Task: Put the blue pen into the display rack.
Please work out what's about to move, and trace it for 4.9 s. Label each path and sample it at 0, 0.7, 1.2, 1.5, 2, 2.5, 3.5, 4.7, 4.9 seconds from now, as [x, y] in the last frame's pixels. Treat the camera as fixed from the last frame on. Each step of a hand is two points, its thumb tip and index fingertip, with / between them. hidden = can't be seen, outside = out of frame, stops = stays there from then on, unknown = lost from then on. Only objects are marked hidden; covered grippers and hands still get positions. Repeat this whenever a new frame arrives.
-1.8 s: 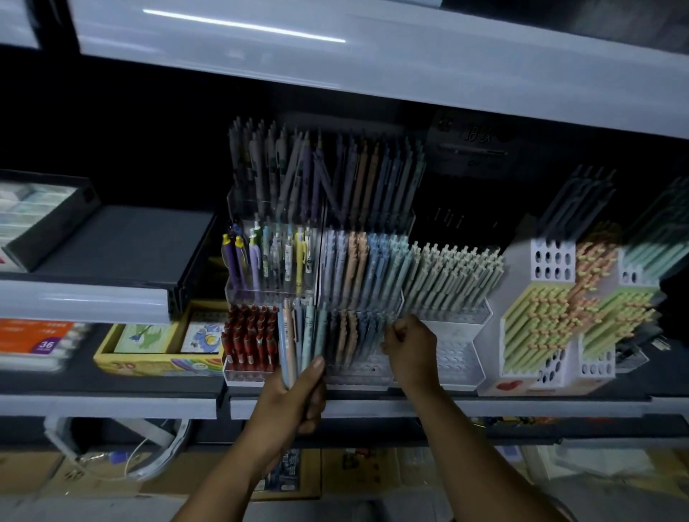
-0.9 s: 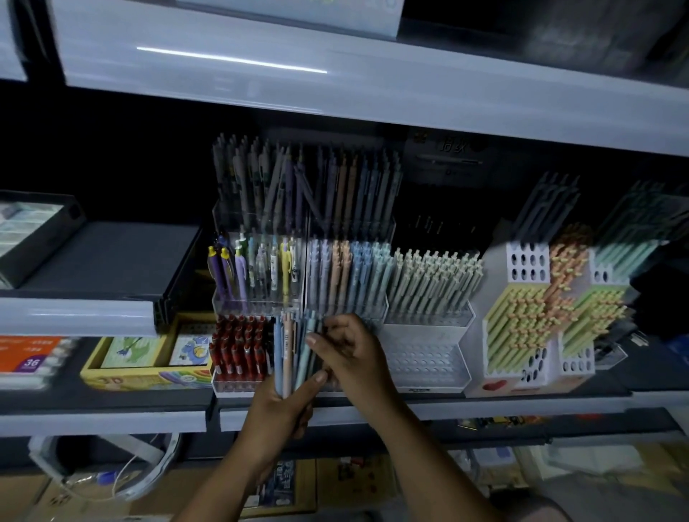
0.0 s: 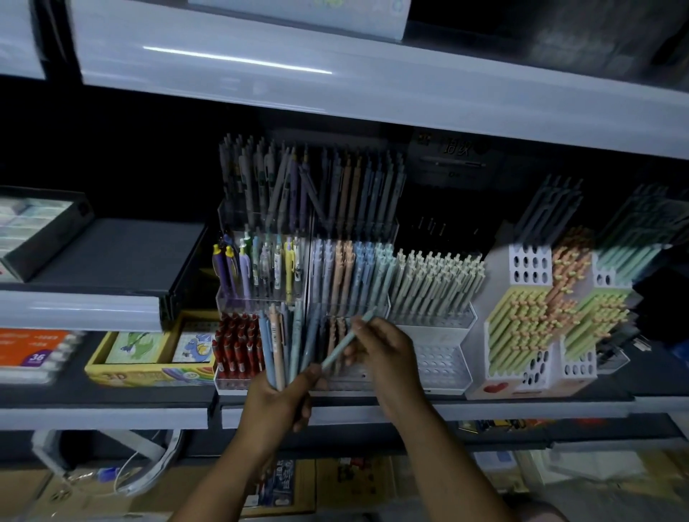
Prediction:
mint green pen: [348, 340] [366, 346] [372, 346] hidden hidden hidden hidden hidden hidden
mint green pen: hidden hidden [292, 348] [299, 347] [299, 349] [350, 338] [375, 348] hidden hidden
blue pen: [311, 337] [301, 344] [304, 345] [306, 346] [309, 347] [312, 348] [314, 339] [331, 345] [345, 344]
left hand: [314, 365]/[318, 385] [309, 372]/[293, 395] [312, 376]/[296, 393] [316, 372]/[301, 394] [310, 370]/[299, 402] [320, 374]/[302, 401] [311, 369]/[302, 396] [315, 374]/[305, 397] [307, 375]/[291, 400]
right hand: [356, 324]/[348, 331] [373, 343]/[375, 347] [369, 353]/[379, 348] [312, 338]/[320, 338] [306, 347]/[311, 350] [365, 329]/[361, 333] [383, 342]/[385, 351] [344, 333]/[339, 338] [375, 326]/[371, 329]

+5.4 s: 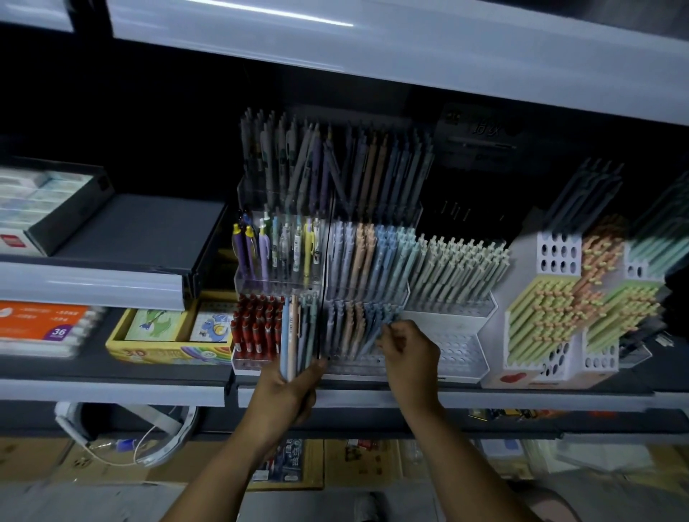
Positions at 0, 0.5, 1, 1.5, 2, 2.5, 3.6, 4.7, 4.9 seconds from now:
bunch of pastel pens: [294, 338] [289, 339] [292, 341] [309, 343] [299, 339] [277, 336] [295, 343] [305, 340] [304, 339]
peach pen: [292, 338] [287, 339] [291, 341] [313, 343] [334, 341] [372, 334] hidden hidden hidden
mint green pen: hidden hidden hidden hidden hidden hidden [318, 333] [407, 339] [395, 341]
light blue pen: hidden hidden hidden [303, 341] [291, 339] [267, 336] [281, 343] [296, 340] [296, 340]
left hand: [324, 362]/[307, 381] [319, 361]/[301, 382] [323, 364]/[305, 384] [334, 374]/[324, 385] [335, 363]/[320, 380] [303, 348]/[294, 377] [320, 362]/[328, 385] [325, 359]/[335, 392] [325, 357]/[333, 392]
right hand: [384, 330]/[384, 337] [371, 337]/[377, 347] [355, 344]/[363, 354] [311, 338]/[324, 339] [348, 324]/[343, 326] [390, 321]/[389, 327] [338, 338]/[336, 341] [428, 326]/[419, 338] [415, 334]/[411, 349]

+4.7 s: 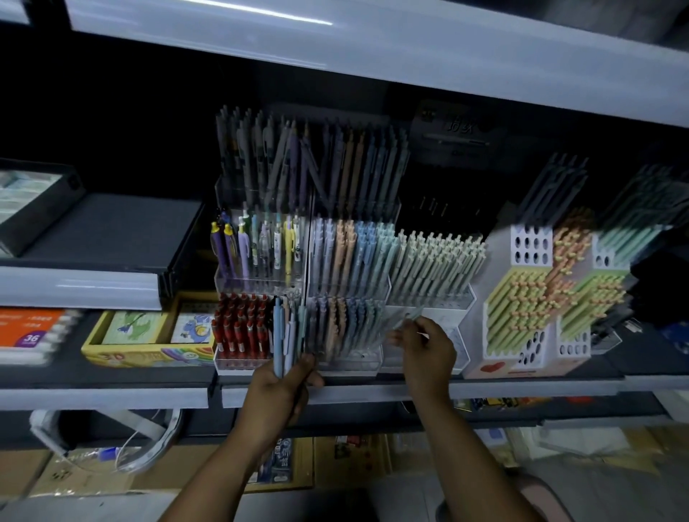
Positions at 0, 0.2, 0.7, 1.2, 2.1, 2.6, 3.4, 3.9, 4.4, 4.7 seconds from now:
bunch of pastel pens: [287, 337] [286, 336] [288, 339] [293, 344] [282, 343] [272, 340] [277, 340] [286, 343] [278, 343] [274, 341]
mint green pen: [389, 333] [378, 335] [373, 338] hidden hidden hidden hidden hidden hidden hidden
mint green pen: hidden hidden [308, 330] [314, 337] [377, 333] [372, 335] [367, 338] hidden hidden hidden
mint green pen: hidden hidden hidden hidden [298, 337] [297, 328] [304, 328] [316, 331] [342, 338] [387, 335]
lavender pen: hidden hidden hidden hidden hidden hidden [293, 332] [307, 333] [298, 336] [296, 329]
light blue pen: [278, 337] [278, 337] [277, 340] [286, 344] [272, 343] [258, 342] [264, 341] [276, 343] [267, 344] [263, 342]
left hand: [307, 354]/[318, 386] [307, 352]/[316, 387] [309, 354]/[316, 389] [315, 358]/[328, 389] [306, 357]/[303, 386] [294, 350]/[300, 368] [299, 352]/[310, 368] [309, 353]/[317, 391] [301, 353]/[318, 372] [296, 349]/[297, 373]
right hand: [409, 319]/[401, 331] [396, 327]/[393, 342] [379, 336]/[383, 347] [332, 327]/[334, 339] [402, 318]/[402, 322] [393, 322]/[390, 322] [373, 331]/[374, 346] [329, 325]/[326, 328] [376, 311]/[375, 315] [407, 317]/[409, 325]

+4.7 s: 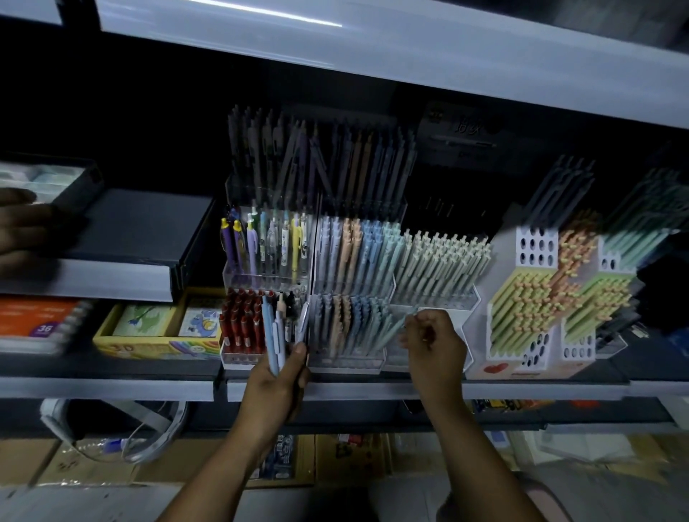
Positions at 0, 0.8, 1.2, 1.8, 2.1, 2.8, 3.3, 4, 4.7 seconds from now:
lavender pen: [301, 324] [315, 321] [320, 321] [332, 324] [340, 317] [329, 321] [327, 324] hidden hidden
lavender pen: hidden hidden hidden [286, 339] [277, 341] [276, 338] [279, 335] [292, 325] [324, 317]
left hand: [301, 344]/[302, 368] [308, 346]/[308, 355] [314, 346]/[313, 355] [303, 352]/[312, 350] [294, 352]/[304, 349] [295, 351]/[296, 360] [298, 349]/[299, 354] [285, 336]/[305, 355] [290, 342]/[286, 359]
right hand: [411, 315]/[413, 324] [386, 338]/[393, 339] [348, 324]/[351, 332] [356, 303]/[354, 305] [358, 295]/[358, 289] [339, 304]/[338, 301] [333, 312]/[334, 309] [316, 310]/[321, 302] [346, 286]/[345, 285]

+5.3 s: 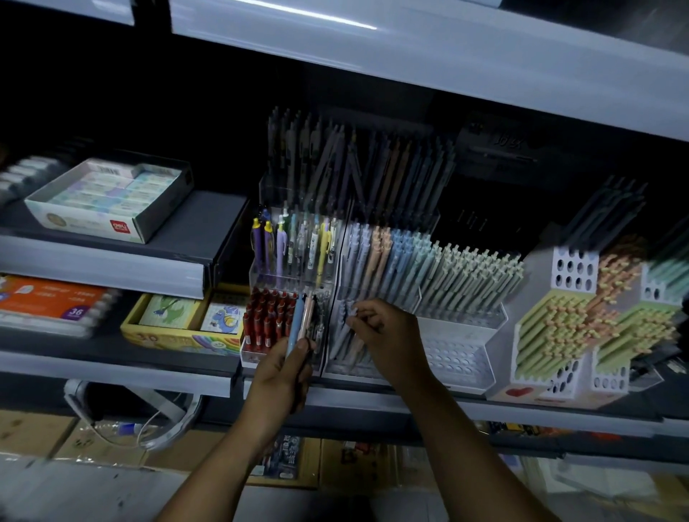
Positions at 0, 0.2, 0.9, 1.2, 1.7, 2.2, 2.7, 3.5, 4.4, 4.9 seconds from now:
peach pen: [307, 320] [306, 321] [308, 317] [311, 316] [357, 332] [377, 338] [367, 347] hidden hidden hidden
light blue pen: [295, 326] [295, 326] [296, 323] [299, 321] [328, 323] [327, 324] [325, 321] [353, 335] [391, 340] [386, 343]
left hand: [304, 341]/[312, 352] [302, 341]/[312, 354] [305, 339]/[317, 349] [304, 337]/[323, 347] [334, 342]/[337, 374] [311, 342]/[332, 361] [322, 344]/[338, 352] [344, 363]/[349, 350] [340, 370]/[340, 353] [333, 385]/[336, 355]
right hand: [351, 316]/[352, 314] [353, 315]/[354, 312] [349, 335]/[350, 330] [347, 340]/[353, 317] [377, 311]/[370, 313] [392, 323]/[390, 330] [373, 341]/[377, 349] [366, 321]/[365, 315] [399, 329]/[401, 321] [392, 340]/[399, 332]

